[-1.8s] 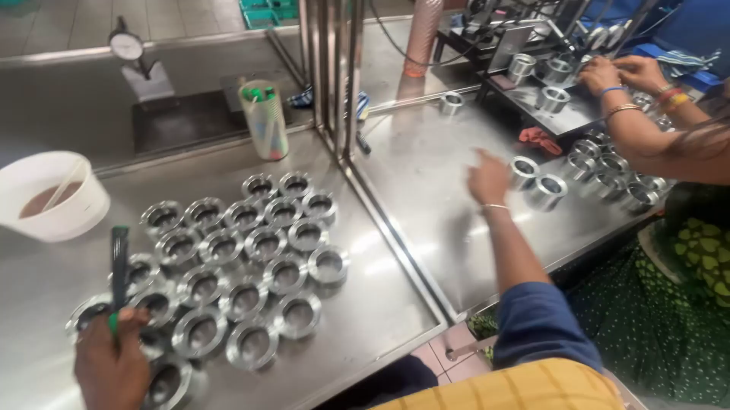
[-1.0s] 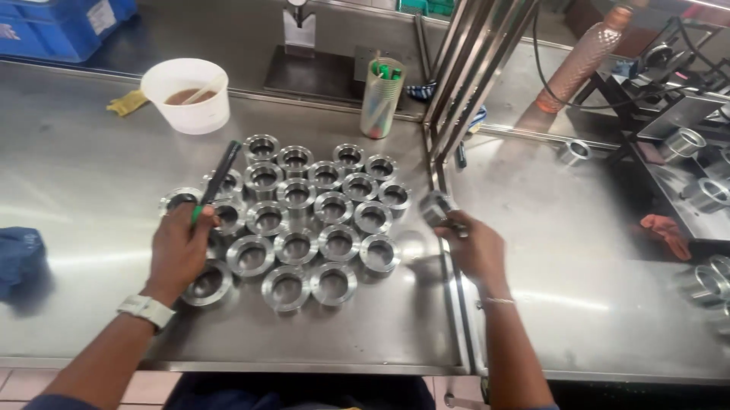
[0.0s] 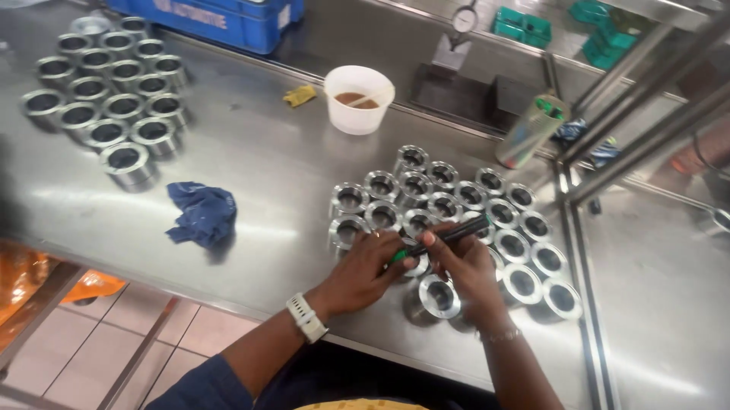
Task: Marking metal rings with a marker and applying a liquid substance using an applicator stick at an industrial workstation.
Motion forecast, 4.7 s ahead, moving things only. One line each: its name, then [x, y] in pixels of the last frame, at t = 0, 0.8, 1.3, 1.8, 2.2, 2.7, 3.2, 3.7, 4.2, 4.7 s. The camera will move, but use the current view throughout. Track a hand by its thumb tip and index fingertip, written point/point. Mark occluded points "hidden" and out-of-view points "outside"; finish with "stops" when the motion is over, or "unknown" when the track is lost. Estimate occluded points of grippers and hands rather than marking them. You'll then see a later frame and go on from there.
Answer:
black marker with green end: [447, 237] [383, 163] [371, 171] [418, 152] [417, 153] [462, 134] [451, 134] [489, 141] [484, 148] [449, 159]
green marker cap: [398, 257] [287, 139] [303, 141] hidden hidden hidden hidden hidden hidden hidden
left hand: [413, 262]/[401, 256] [295, 129]/[300, 149] [312, 134]/[315, 142] [359, 177]/[362, 179] [363, 176]/[362, 180] [360, 174]/[359, 177] [359, 175]/[356, 182] [355, 171]/[354, 179] stops
right hand: [427, 239]/[421, 237] [363, 174]/[370, 172] [349, 185]/[360, 183] [399, 160]/[408, 159] [398, 163]/[408, 162] [441, 138]/[450, 141] [435, 139]/[447, 142] [472, 144]/[479, 151] [463, 153]/[473, 158] [427, 168]/[438, 166]

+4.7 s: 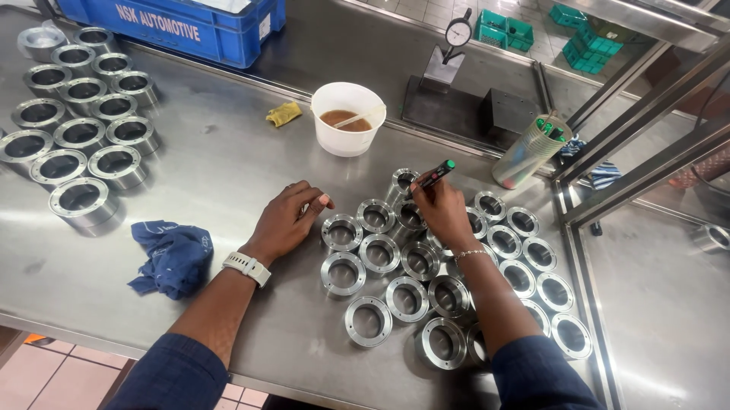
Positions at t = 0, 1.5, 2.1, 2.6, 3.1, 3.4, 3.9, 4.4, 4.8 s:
black marker with green end: [432, 178] [449, 221] [408, 214] [360, 238] [395, 244] [382, 291] [454, 256] [443, 263] [486, 305]
right hand: [410, 189]/[421, 185] [429, 233]/[439, 229] [389, 226]/[398, 222] [335, 255]/[343, 247] [365, 260]/[371, 253] [359, 310]/[364, 300] [424, 267]/[431, 260] [423, 273]/[432, 268] [452, 317]/[458, 308]

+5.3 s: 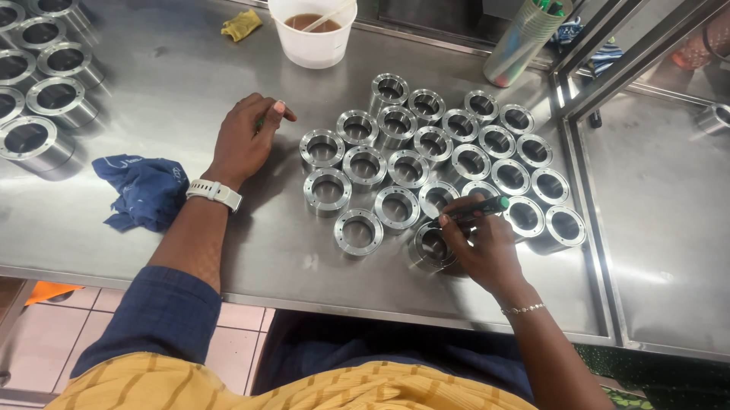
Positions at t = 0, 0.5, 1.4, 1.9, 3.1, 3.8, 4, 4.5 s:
black marker with green end: [474, 210] [499, 194] [496, 126] [495, 87] [516, 63] [557, 80] [554, 89] [527, 102]
left hand: [284, 104]/[290, 120] [281, 102]/[289, 119] [276, 102]/[284, 117] [274, 102]/[282, 116] stops
right hand: [443, 220]/[449, 212] [462, 200]/[467, 196] [465, 139]/[475, 138] [470, 97]/[479, 98] [501, 72]/[511, 72] [533, 90]/[542, 94] [526, 98]/[533, 104] [505, 113]/[516, 116]

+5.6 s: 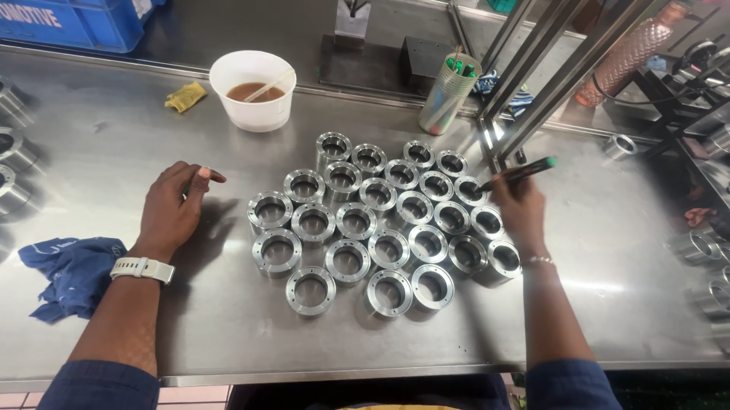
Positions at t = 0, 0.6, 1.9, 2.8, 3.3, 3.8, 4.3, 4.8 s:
black marker with green end: [518, 174] [469, 184] [453, 212] [471, 255] [484, 241] [546, 232] [532, 235] [523, 199]
right hand: [497, 175]/[502, 177] [451, 194]/[462, 192] [427, 224]/[434, 218] [443, 264]/[448, 261] [455, 252]/[459, 245] [517, 236]/[522, 234] [507, 242]/[516, 238] [497, 206]/[502, 203]

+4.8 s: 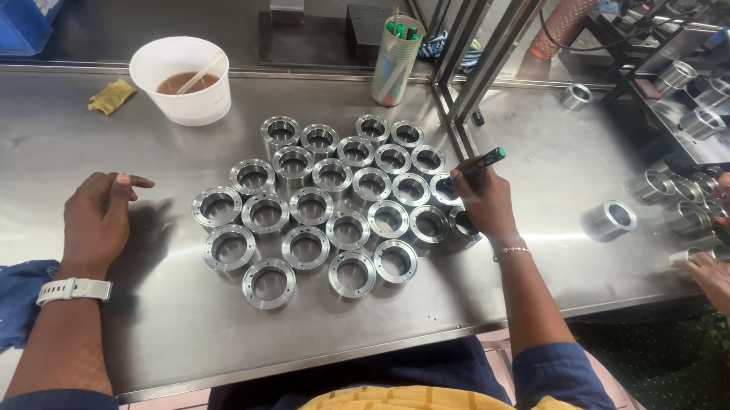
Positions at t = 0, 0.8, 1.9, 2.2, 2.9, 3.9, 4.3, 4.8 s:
black marker with green end: [479, 164] [480, 164] [451, 273] [436, 295] [431, 161] [379, 206] [429, 294] [429, 307]
green marker cap: [106, 203] [114, 178] [368, 285] [368, 311] [274, 298] [253, 268] [326, 313] [346, 324]
left hand: [127, 173]/[148, 183] [119, 180]/[135, 160] [392, 306]/[388, 219] [390, 330]/[401, 249] [293, 307]/[284, 245] [271, 280]/[239, 210] [346, 340]/[327, 253] [357, 350]/[351, 265]
right hand: [454, 174]/[459, 171] [455, 167]/[460, 164] [415, 284]/[417, 266] [405, 309]/[402, 292] [396, 170]/[399, 173] [344, 224]/[346, 211] [388, 307]/[388, 294] [387, 323]/[388, 303]

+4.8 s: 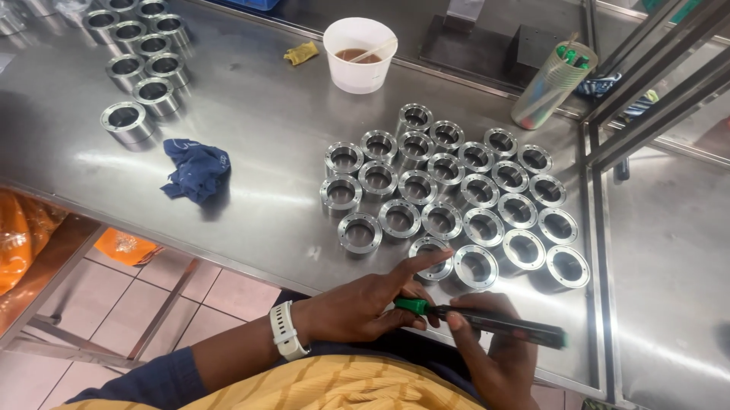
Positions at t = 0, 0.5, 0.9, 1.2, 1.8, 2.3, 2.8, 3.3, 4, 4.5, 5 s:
black marker with green end: [500, 325] [445, 303] [492, 249] [617, 235] hidden hidden hidden hidden hidden hidden hidden
green marker cap: [411, 305] [393, 294] [451, 229] [596, 209] [549, 159] stops
pale applicator stick: [372, 51] [372, 51] [372, 51] [372, 51] [372, 51] [372, 55] [377, 36] [371, 43] [368, 42] [401, 37] [457, 90]
left hand: [417, 325]/[444, 248] [409, 309]/[434, 251] [413, 240]/[413, 185] [351, 133]/[355, 104] [295, 82]/[288, 66] [305, 83]/[303, 67] [303, 78]/[302, 67] [301, 78]/[301, 68] [301, 77]/[300, 67] [294, 77]/[292, 66] [294, 78]/[295, 69]
right hand: [452, 320]/[459, 303] [464, 305]/[455, 299] [532, 272]/[514, 268] [619, 244]/[631, 230] [388, 76]/[388, 57] [383, 56]/[387, 42] [383, 28]/[390, 22] [384, 27]/[391, 28] [381, 28]/[389, 26] [422, 15]/[426, 21] [496, 86]/[491, 99]

